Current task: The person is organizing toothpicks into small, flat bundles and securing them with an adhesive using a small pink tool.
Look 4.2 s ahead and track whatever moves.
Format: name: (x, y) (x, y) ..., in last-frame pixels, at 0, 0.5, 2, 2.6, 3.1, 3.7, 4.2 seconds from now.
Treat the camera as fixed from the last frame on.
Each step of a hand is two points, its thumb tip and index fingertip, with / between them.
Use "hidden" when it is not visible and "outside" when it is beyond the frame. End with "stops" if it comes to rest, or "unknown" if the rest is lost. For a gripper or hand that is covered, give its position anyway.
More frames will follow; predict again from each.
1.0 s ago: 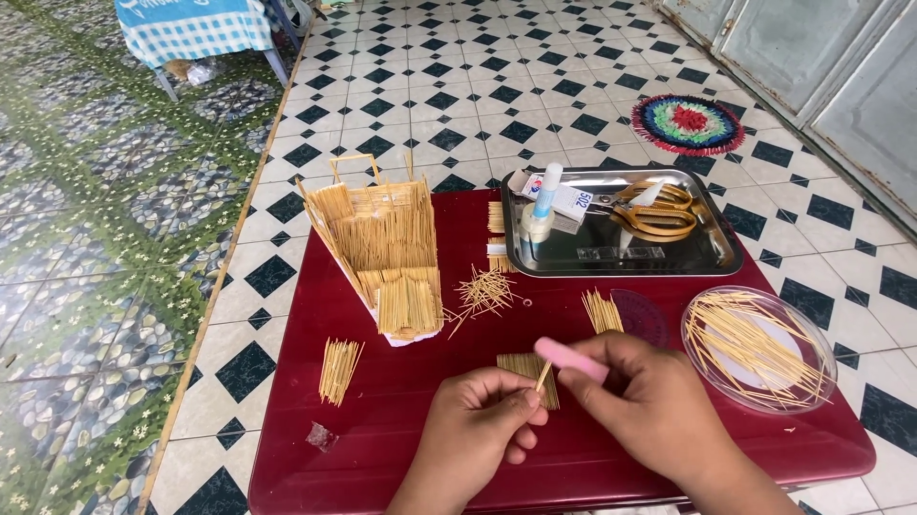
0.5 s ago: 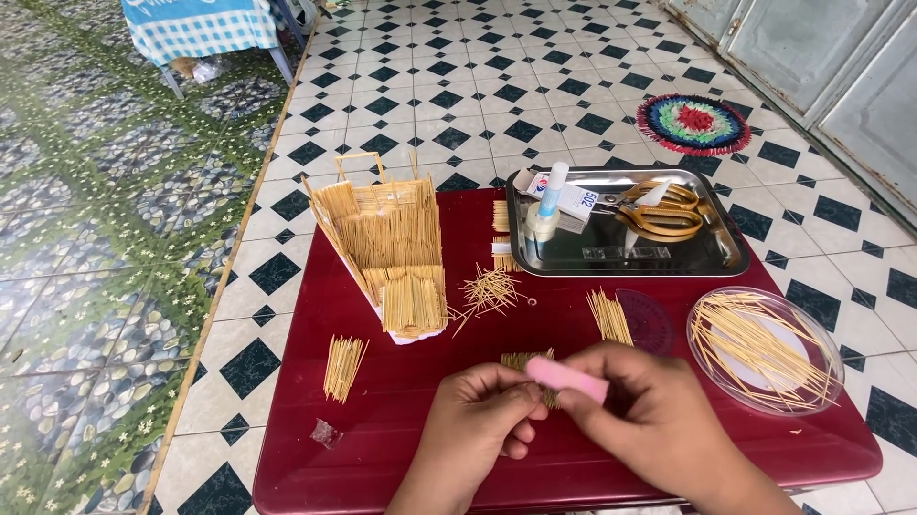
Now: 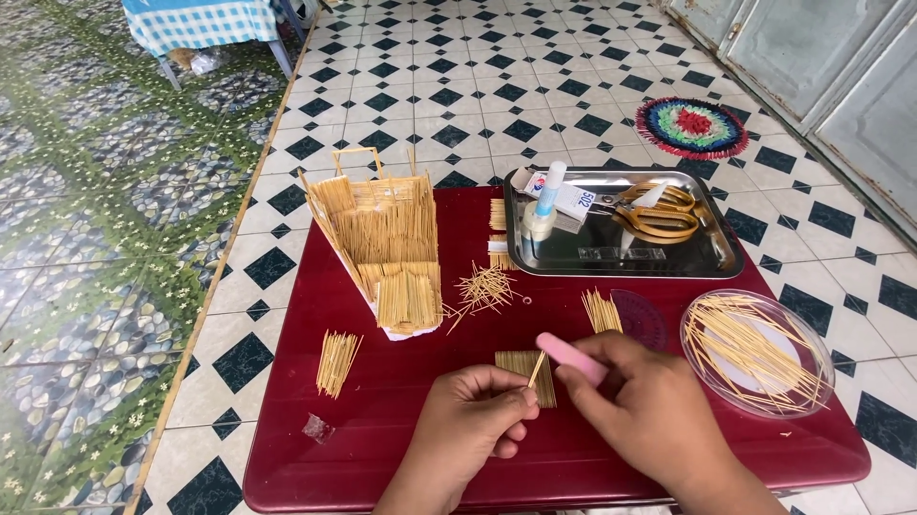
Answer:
small pink nail file: (570, 358) (555, 379) (562, 370) (559, 377) (574, 351) (599, 330) (597, 331)
single wooden toothpick: (536, 370) hidden (532, 366) (534, 366) (536, 366) (522, 358) (518, 355)
left hand: (535, 394)/(537, 389) (528, 385)/(526, 381) (542, 393)/(539, 387) (538, 390)/(546, 389) (539, 390)/(541, 384) (526, 372)/(534, 375) (514, 375)/(516, 373)
right hand: (563, 384)/(568, 361) (557, 398)/(554, 375) (559, 393)/(554, 355) (560, 393)/(555, 367) (570, 375)/(570, 349) (596, 346)/(594, 338) (594, 347)/(592, 343)

